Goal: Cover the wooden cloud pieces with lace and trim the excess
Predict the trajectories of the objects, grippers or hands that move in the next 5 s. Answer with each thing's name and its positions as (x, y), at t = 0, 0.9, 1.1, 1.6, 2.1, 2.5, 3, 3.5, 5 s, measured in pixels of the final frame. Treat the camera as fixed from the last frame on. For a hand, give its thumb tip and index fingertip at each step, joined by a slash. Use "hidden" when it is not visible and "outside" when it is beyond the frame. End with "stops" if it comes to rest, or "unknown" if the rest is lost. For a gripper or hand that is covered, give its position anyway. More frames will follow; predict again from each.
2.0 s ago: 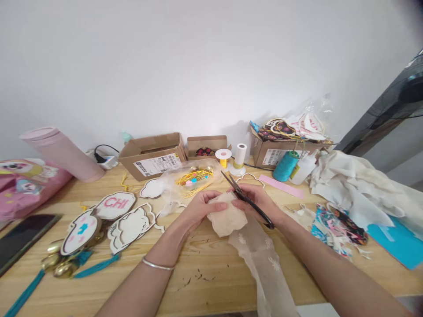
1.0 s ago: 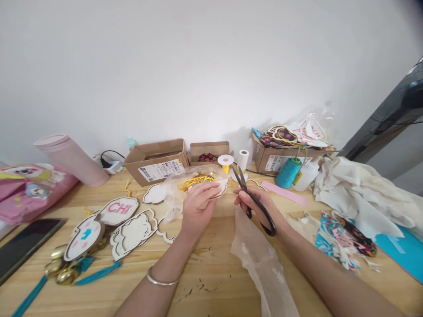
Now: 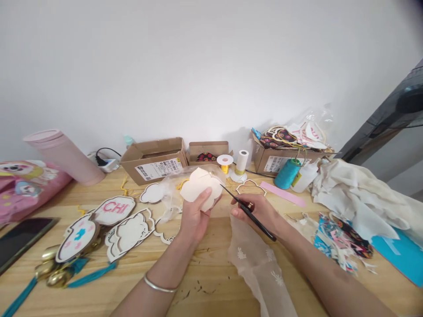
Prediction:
right hand: (232, 211)/(233, 209) (232, 211)/(242, 218) (232, 212)/(245, 218) (232, 212)/(247, 218) (230, 212)/(242, 219) (233, 218)/(233, 216) (231, 210)/(241, 219) stops

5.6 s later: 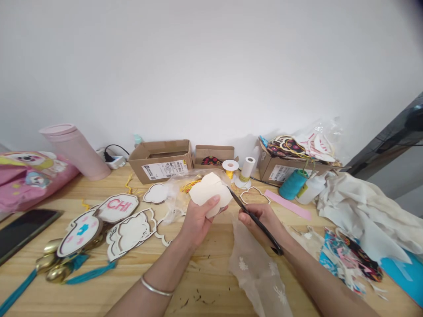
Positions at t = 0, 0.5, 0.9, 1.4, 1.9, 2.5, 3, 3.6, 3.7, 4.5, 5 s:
black scissors: (252, 217) (252, 216) (252, 216) (255, 215) (259, 216) (259, 216) (259, 216) (263, 216) (269, 214) (302, 187) (336, 231)
lace-covered wooden cloud piece: (210, 194) (210, 193) (211, 193) (212, 194) (213, 195) (213, 196) (213, 195) (211, 194) (211, 194) (222, 202) (242, 226)
left hand: (219, 195)/(213, 181) (219, 194)/(213, 180) (220, 196)/(214, 181) (222, 196)/(217, 183) (223, 198)/(218, 183) (224, 201)/(219, 185) (225, 201)/(219, 186) (221, 199)/(216, 183) (220, 198)/(215, 182) (231, 210)/(228, 194) (242, 230)/(251, 223)
right hand: (237, 215)/(248, 224) (239, 219)/(243, 224) (240, 219)/(242, 223) (239, 219)/(251, 225) (250, 225)/(249, 224) (243, 222)/(256, 226) (243, 224)/(257, 227) (260, 229)/(254, 221) (259, 220)/(257, 216) (283, 198)/(278, 185) (320, 225)/(304, 222)

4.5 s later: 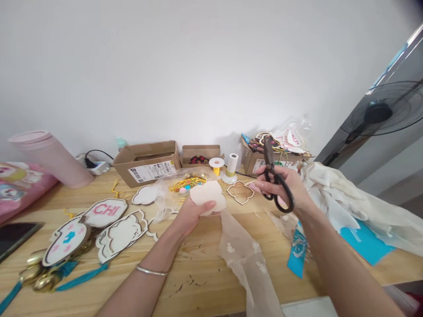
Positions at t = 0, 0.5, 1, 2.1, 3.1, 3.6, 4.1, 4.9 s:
black scissors: (274, 176) (296, 207) (253, 198) (243, 206) (244, 205) (246, 195) (262, 187) (248, 207)
lace-covered wooden cloud piece: (208, 196) (225, 214) (222, 194) (204, 192) (205, 194) (210, 196) (216, 201) (204, 194)
left hand: (216, 202)/(214, 189) (226, 217)/(232, 211) (209, 192)/(212, 181) (211, 193)/(208, 185) (212, 194)/(206, 183) (217, 198)/(213, 188) (222, 203)/(219, 192) (209, 193)/(206, 184)
right hand: (258, 187)/(256, 176) (282, 203)/(275, 204) (235, 201)/(239, 192) (234, 209)/(245, 209) (235, 208)/(245, 210) (234, 201)/(236, 194) (248, 192)/(251, 184) (236, 211)/(234, 204)

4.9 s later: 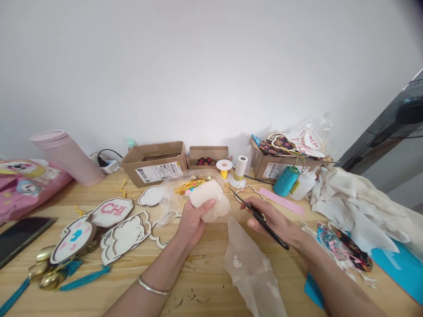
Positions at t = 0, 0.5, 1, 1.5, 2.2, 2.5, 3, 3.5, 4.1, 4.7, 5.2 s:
black scissors: (258, 217) (251, 217) (251, 218) (253, 216) (263, 207) (257, 210) (258, 210) (266, 206) (262, 203) (255, 209) (261, 230)
lace-covered wooden cloud piece: (210, 199) (210, 200) (209, 199) (210, 200) (217, 207) (217, 208) (223, 213) (234, 200) (218, 196) (211, 192) (217, 195)
left hand: (215, 199)/(212, 188) (217, 199)/(213, 187) (216, 199)/(212, 188) (217, 201)/(212, 188) (224, 206)/(220, 193) (222, 204)/(221, 194) (229, 211)/(228, 200) (237, 215)/(239, 200) (226, 203)/(223, 191) (217, 198)/(216, 190) (219, 199)/(212, 182)
right hand: (244, 221)/(243, 212) (241, 219)/(250, 219) (240, 217)/(252, 220) (243, 213)/(255, 220) (255, 206)/(247, 202) (243, 209)/(243, 201) (242, 212)/(240, 203) (249, 203)/(251, 198) (245, 205)/(246, 197) (244, 212)/(243, 201) (247, 239)/(262, 243)

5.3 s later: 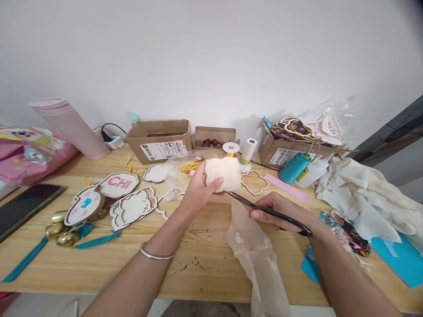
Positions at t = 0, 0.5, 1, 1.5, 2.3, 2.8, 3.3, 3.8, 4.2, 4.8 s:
black scissors: (266, 210) (263, 212) (263, 212) (262, 214) (257, 189) (272, 184) (272, 188) (256, 193) (256, 192) (261, 193)
lace-covered wooden cloud piece: (223, 174) (224, 177) (225, 178) (225, 179) (231, 177) (241, 199) (218, 175) (222, 178) stops
left hand: (226, 179)/(219, 161) (228, 181)/(223, 166) (228, 182)/(223, 166) (228, 181)/(223, 168) (226, 180)/(226, 174) (244, 204)/(244, 195) (228, 180)/(220, 163) (233, 183)/(227, 166) stops
right hand: (251, 218)/(269, 224) (247, 217)/(268, 223) (247, 219)/(269, 221) (247, 220)/(268, 219) (246, 189)/(245, 184) (262, 181)/(260, 174) (258, 185)/(251, 178) (245, 194)/(250, 183) (246, 194)/(251, 185) (253, 198)/(261, 194)

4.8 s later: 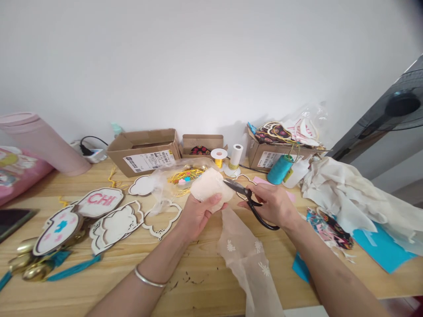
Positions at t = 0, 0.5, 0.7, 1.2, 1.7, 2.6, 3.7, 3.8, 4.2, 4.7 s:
black scissors: (249, 198) (252, 198) (255, 195) (252, 198) (253, 200) (260, 192) (243, 198) (243, 198) (245, 198) (253, 192)
lace-covered wooden cloud piece: (211, 188) (212, 189) (211, 188) (210, 187) (210, 189) (210, 190) (217, 193) (217, 193) (217, 193) (225, 207)
left hand: (222, 194)/(215, 174) (222, 195)/(217, 177) (221, 193)/(214, 174) (220, 192)/(214, 175) (221, 195)/(216, 178) (220, 196)/(217, 178) (227, 196)/(228, 186) (227, 197)/(228, 186) (227, 197)/(227, 186) (234, 211)/(235, 200)
right hand: (241, 204)/(249, 199) (243, 202)/(251, 197) (244, 200)/(253, 198) (242, 203)/(250, 199) (245, 203)/(253, 201) (246, 192)/(249, 193) (235, 198)/(240, 194) (234, 198)/(240, 195) (237, 198)/(247, 204) (238, 199)/(242, 189)

